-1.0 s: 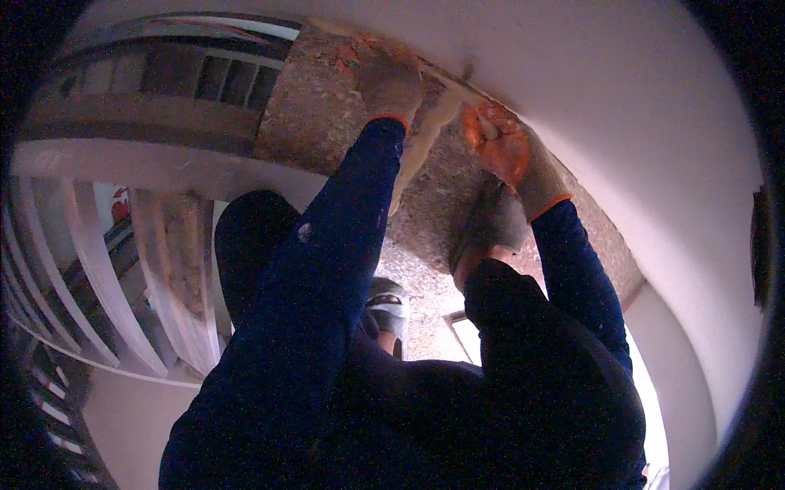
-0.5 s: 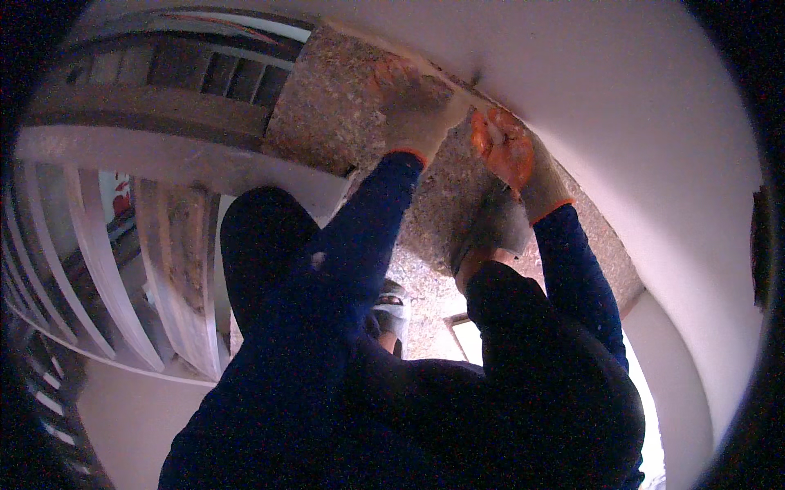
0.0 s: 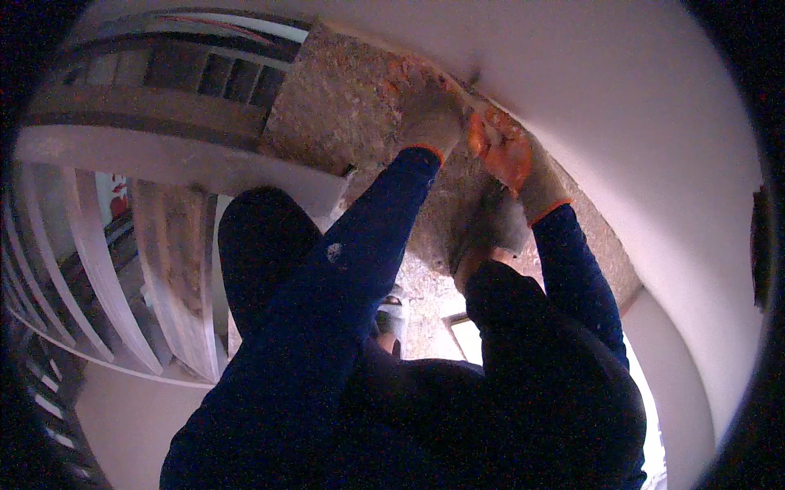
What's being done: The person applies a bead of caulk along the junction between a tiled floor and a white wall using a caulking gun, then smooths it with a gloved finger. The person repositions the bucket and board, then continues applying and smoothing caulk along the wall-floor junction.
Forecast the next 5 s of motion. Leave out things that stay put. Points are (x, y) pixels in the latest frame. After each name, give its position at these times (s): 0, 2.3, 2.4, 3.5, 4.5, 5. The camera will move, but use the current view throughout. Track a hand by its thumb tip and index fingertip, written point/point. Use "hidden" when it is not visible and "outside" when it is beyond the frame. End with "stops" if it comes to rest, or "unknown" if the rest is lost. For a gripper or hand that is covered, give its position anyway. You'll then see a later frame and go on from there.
strip of beige putty: (493, 132) (501, 132) (501, 133) (504, 133) (517, 146) (520, 149)
left hand: (450, 99)/(437, 72) (476, 114)/(451, 80) (477, 115)/(452, 81) (476, 117)/(457, 84) (488, 121)/(472, 87) (491, 133)/(480, 99)
right hand: (488, 121)/(483, 116) (502, 122)/(490, 116) (501, 125)/(489, 118) (511, 126)/(503, 118) (526, 131)/(514, 122) (521, 142)/(508, 129)

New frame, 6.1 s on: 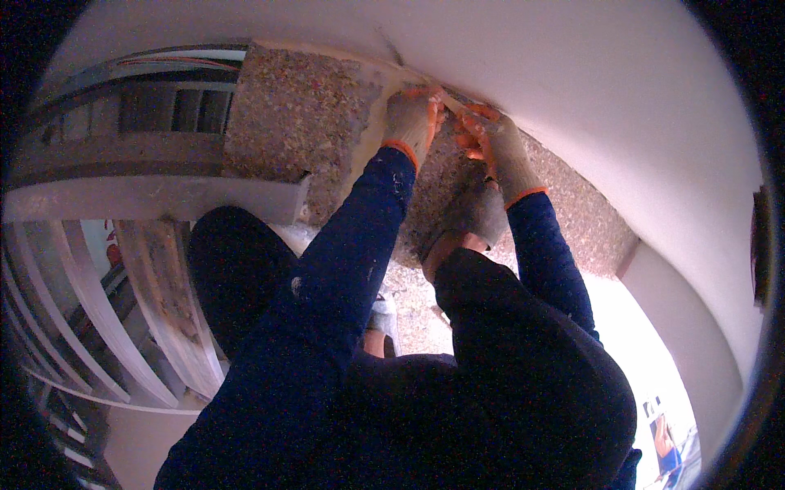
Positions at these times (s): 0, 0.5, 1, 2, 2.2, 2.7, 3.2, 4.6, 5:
strip of beige putty: (456, 107) (461, 105) (464, 106) (481, 115) (475, 109) (490, 119) (483, 114) (500, 127) (498, 123)
left hand: (433, 94)/(443, 97) (436, 94)/(429, 93) (456, 116)/(437, 84) (474, 117)/(438, 83) (436, 89)/(398, 70) (430, 86)/(400, 60) (448, 108)/(419, 79) (468, 108)/(437, 80) (474, 114)/(446, 86)
right hand: (463, 114)/(462, 111) (473, 113)/(462, 101) (457, 119)/(453, 98) (486, 134)/(477, 117) (484, 127)/(478, 112) (508, 126)/(493, 114) (497, 121)/(482, 116) (520, 137)/(500, 121) (509, 134)/(495, 123)

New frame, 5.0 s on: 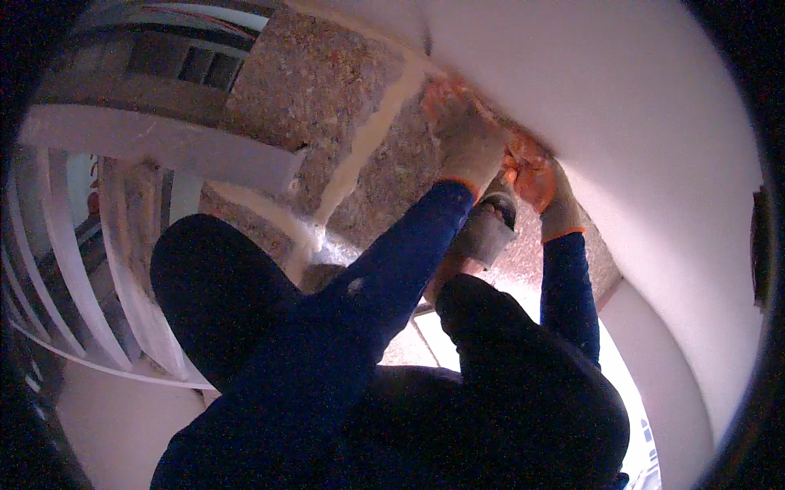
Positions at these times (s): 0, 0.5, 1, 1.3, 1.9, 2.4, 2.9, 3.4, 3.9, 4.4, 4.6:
strip of beige putty: (508, 137) (512, 144) (516, 153) (514, 148) (515, 147) (515, 153) (533, 167) (524, 152) (519, 147) (521, 157) (521, 154)
left hand: (487, 123)/(465, 91) (491, 132)/(465, 97) (501, 124)/(472, 93) (474, 134)/(449, 101) (483, 143)/(466, 107) (495, 126)/(474, 94) (521, 155)/(505, 119) (346, 22)/(319, 5) (359, 32)/(331, 14) (399, 51)/(382, 29) (379, 40)/(362, 24)
right hand: (517, 149)/(505, 137) (527, 155)/(513, 143) (527, 163)/(514, 142) (539, 160)/(515, 138) (531, 162)/(514, 143) (531, 163)/(515, 142) (519, 182)/(522, 155) (544, 167)/(530, 153) (532, 165)/(520, 141) (536, 177)/(525, 154) (543, 171)/(525, 148)

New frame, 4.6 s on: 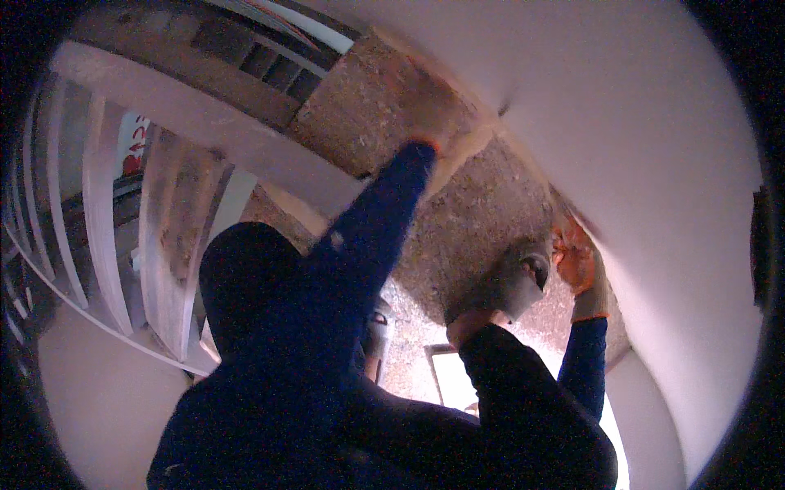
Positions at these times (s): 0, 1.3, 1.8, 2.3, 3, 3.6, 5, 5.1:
strip of beige putty: (561, 219) (565, 229) (561, 229) (561, 234) (558, 223) (548, 208) (557, 210) (558, 213)
left hand: (454, 88)/(441, 68) (492, 136)/(483, 105) (515, 157)/(495, 122) (534, 193)/(519, 157) (546, 218)/(541, 219) (534, 203)/(533, 198) (556, 202)/(545, 195) (552, 204)/(542, 197)
right hand: (578, 239)/(565, 214) (578, 247)/(567, 223) (578, 252)/(564, 223) (578, 251)/(565, 226) (580, 247)/(558, 211) (556, 223)/(556, 209) (566, 218)/(556, 216) (567, 222)/(558, 219)

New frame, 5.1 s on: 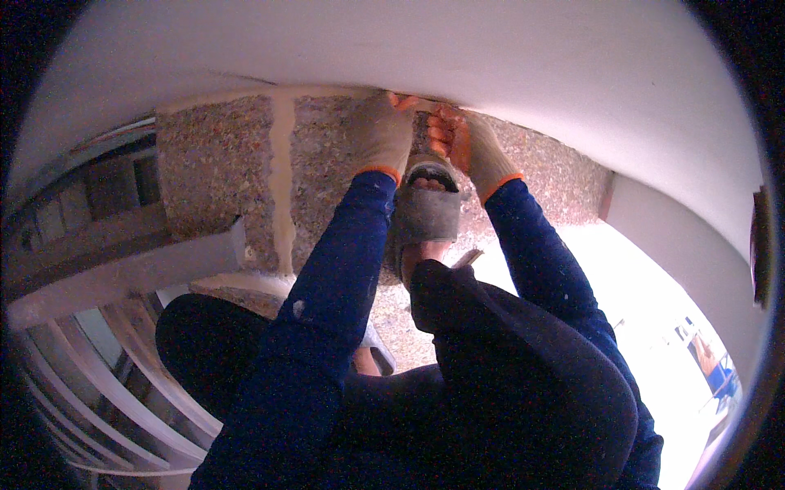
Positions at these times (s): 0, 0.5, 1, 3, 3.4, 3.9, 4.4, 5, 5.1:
strip of beige putty: (426, 107) (433, 106) (439, 107) (454, 107) (455, 106) (456, 104) (452, 103) hidden hidden
left hand: (409, 106)/(398, 106) (407, 106)/(395, 110) (403, 103)/(390, 110) (145, 212)/(142, 217) (141, 215)/(134, 213) stops
right hand: (444, 108)/(433, 112) (445, 108)/(440, 112) (457, 110)/(452, 110) (379, 101)/(401, 95) (424, 102)/(446, 111) (387, 94)/(407, 93) (382, 102)/(402, 103) (410, 99)/(430, 105) (414, 105)/(431, 110)

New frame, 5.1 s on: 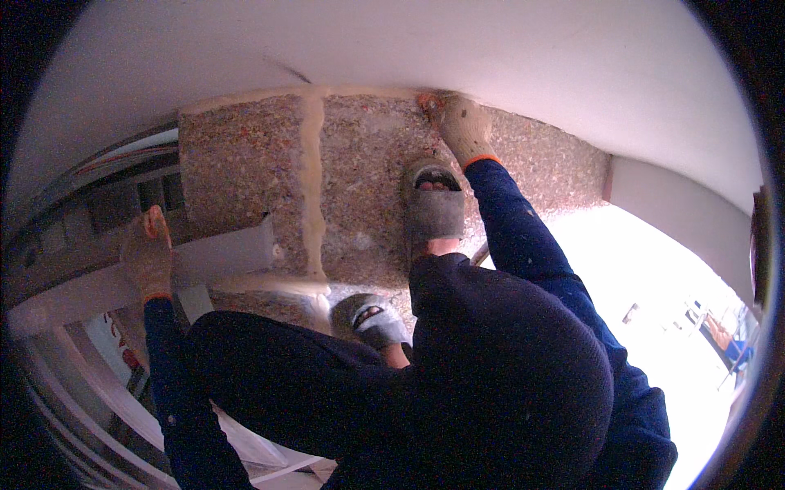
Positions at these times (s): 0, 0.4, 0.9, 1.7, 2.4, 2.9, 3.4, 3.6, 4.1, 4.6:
left hand: (159, 215)/(151, 217) (157, 215)/(155, 219) (158, 215)/(150, 215) (157, 218)/(148, 215) (156, 217)/(149, 215) (153, 219)/(148, 217) (132, 228)/(137, 214) (144, 223)/(142, 212) (152, 220)/(146, 212) (151, 223)/(145, 212)
right hand: (428, 105)/(443, 109) (439, 105)/(458, 109) (459, 112)/(472, 112) (463, 112)/(477, 110) (462, 106)/(479, 105) (473, 107)/(479, 117) (479, 106)/(478, 110) (479, 110)/(477, 115) (484, 114)/(493, 114) (495, 111)/(502, 114)

